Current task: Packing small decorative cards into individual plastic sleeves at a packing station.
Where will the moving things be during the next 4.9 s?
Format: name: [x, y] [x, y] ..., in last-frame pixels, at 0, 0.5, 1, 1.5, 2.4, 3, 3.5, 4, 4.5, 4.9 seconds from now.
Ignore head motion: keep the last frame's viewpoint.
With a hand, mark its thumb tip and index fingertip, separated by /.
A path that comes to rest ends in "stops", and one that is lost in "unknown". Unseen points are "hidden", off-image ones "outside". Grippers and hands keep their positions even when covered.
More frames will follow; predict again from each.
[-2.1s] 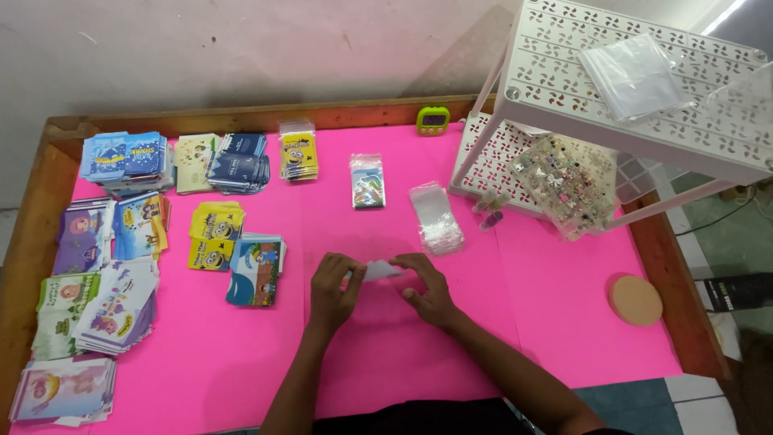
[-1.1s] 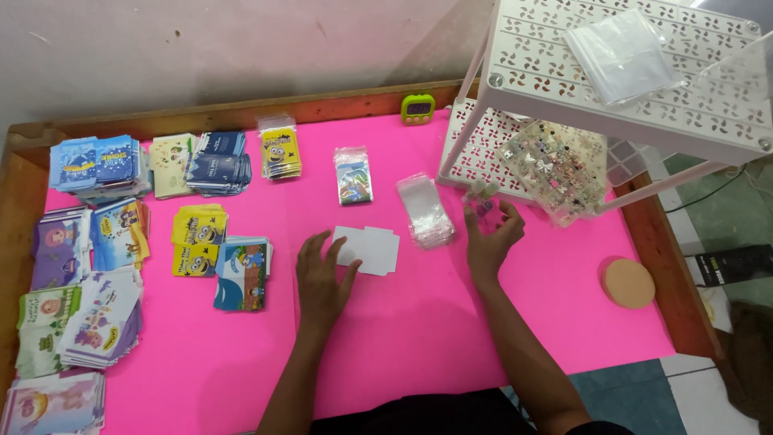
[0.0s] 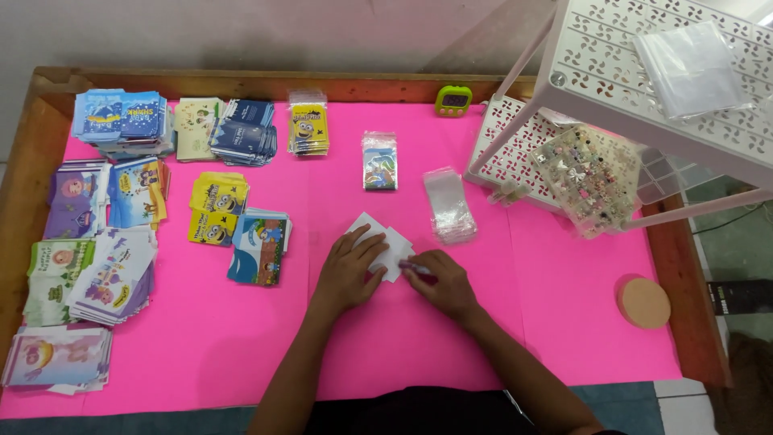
purple glue tape roller: [415, 268] [419, 257] [414, 244] [414, 250] [417, 264] [406, 243] [416, 256] [421, 265] [409, 248] [408, 244]
right hand: [401, 271]/[405, 260] [406, 261]/[409, 250] [401, 246]/[404, 237] [402, 250]/[408, 242] [405, 267]/[413, 258] [394, 244]/[402, 239] [405, 259]/[413, 253] [408, 269]/[419, 262] [397, 250]/[408, 245] [396, 245]/[407, 241]

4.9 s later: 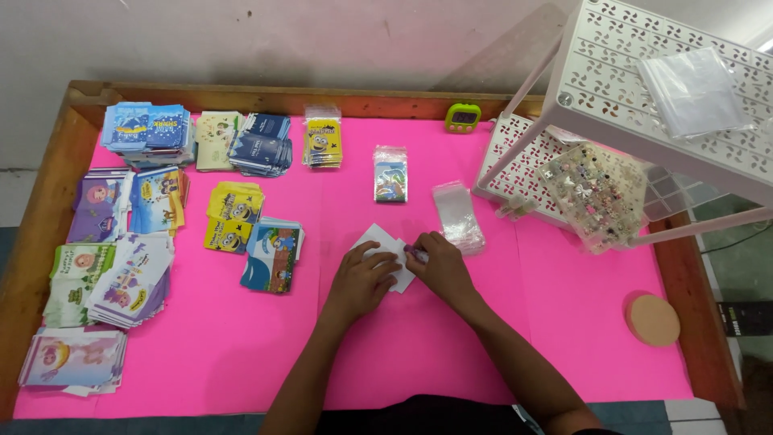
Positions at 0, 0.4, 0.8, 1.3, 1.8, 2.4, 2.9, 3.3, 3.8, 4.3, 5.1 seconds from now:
purple glue tape roller: [418, 254] [419, 256] [418, 291] [418, 288] [420, 256] [426, 260] [430, 275] [428, 264] [419, 252] [426, 261] [416, 285]
left hand: [392, 278]/[396, 268] [392, 278]/[395, 264] [394, 277]/[391, 259] [393, 278]/[393, 261] [393, 278]/[393, 261] [390, 273]/[393, 264] [390, 272]/[382, 243] [391, 273]/[378, 249] [390, 274]/[376, 246] [392, 273]/[376, 245] [392, 273]/[378, 239]
right hand: [406, 255]/[416, 252] [407, 258]/[418, 255] [407, 292]/[417, 287] [409, 290]/[416, 284] [409, 256]/[420, 253] [415, 262]/[426, 259] [420, 276]/[430, 273] [417, 268]/[427, 262] [409, 254]/[422, 250] [416, 263]/[428, 261] [407, 289]/[414, 281]

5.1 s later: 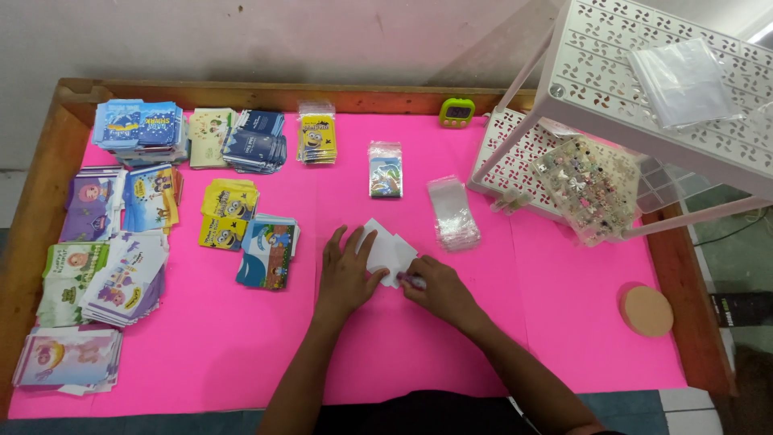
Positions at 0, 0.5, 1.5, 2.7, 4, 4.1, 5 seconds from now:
purple glue tape roller: [412, 280] [409, 245] [420, 273] [411, 242] [414, 248] [412, 246] [416, 281]
left hand: [388, 269]/[374, 236] [387, 270]/[374, 241] [387, 269]/[385, 251] stops
right hand: [403, 285]/[410, 277] [398, 246]/[408, 243] [409, 277]/[420, 271] [400, 243]/[410, 241] [405, 250]/[415, 246] [403, 248]/[413, 244] [406, 282]/[417, 279]

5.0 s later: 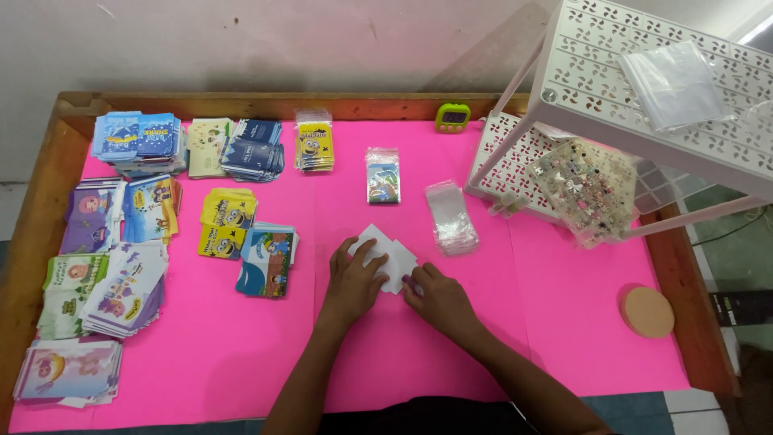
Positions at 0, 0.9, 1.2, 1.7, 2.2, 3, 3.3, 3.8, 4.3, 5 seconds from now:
purple glue tape roller: [414, 286] [416, 278] [407, 252] [404, 248] [412, 286] [404, 246] [406, 250] [420, 268] [419, 278] [446, 256]
right hand: [405, 288]/[415, 284] [405, 281]/[416, 275] [396, 252]/[407, 251] [393, 248]/[405, 247] [404, 291]/[412, 283] [395, 248]/[405, 245] [397, 251]/[407, 248] [411, 272]/[422, 268] [409, 280]/[421, 277] [435, 254]/[437, 245]

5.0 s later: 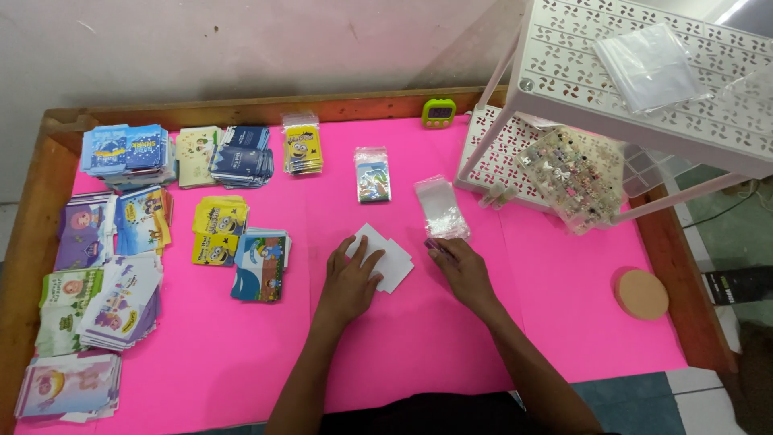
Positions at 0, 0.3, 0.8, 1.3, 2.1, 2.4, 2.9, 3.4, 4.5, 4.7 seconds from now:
purple glue tape roller: [438, 250] [488, 236] [503, 215] [497, 211] stops
left hand: [379, 274]/[382, 253] [378, 280]/[388, 256] [395, 292]/[387, 263] [393, 291]/[390, 264] [379, 291]/[386, 263] stops
right hand: [427, 249]/[429, 240] [469, 238]/[480, 223] [490, 218]/[507, 210] [432, 263]/[445, 258] [404, 277]/[408, 266] [384, 291]/[394, 297] [387, 290]/[397, 295] [416, 276]/[422, 281] stops

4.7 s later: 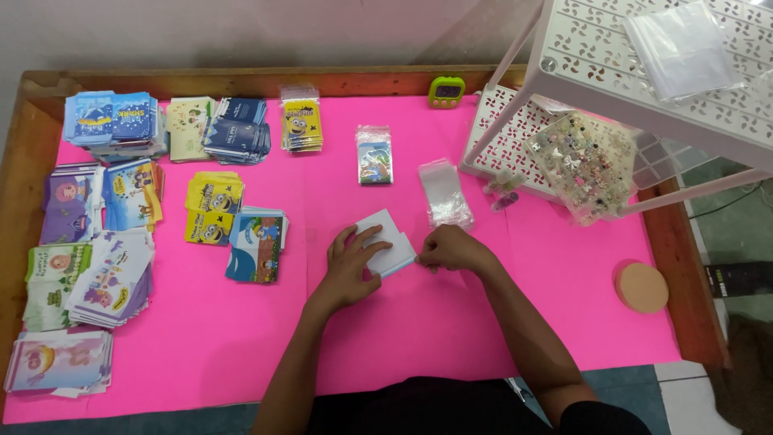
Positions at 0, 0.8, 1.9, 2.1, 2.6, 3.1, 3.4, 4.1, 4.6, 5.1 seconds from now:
white die-cut paper envelope card: [379, 244] [380, 243] [385, 264] stops
left hand: [375, 281]/[389, 249] [379, 278]/[388, 245] [388, 257]/[389, 242] [387, 256]/[388, 245] [385, 255]/[385, 253] [381, 262]/[379, 261] [381, 262]/[378, 261] [382, 263]/[379, 261] [382, 262]/[379, 260] [385, 259]/[385, 246]
right hand: [421, 262]/[427, 267] [417, 263]/[423, 268] [409, 250]/[400, 231] [408, 250]/[399, 240] [400, 235]/[397, 230] [381, 244]/[389, 249] [384, 244]/[391, 248] [391, 243]/[397, 248] [411, 238]/[417, 243] [401, 249]/[401, 240]

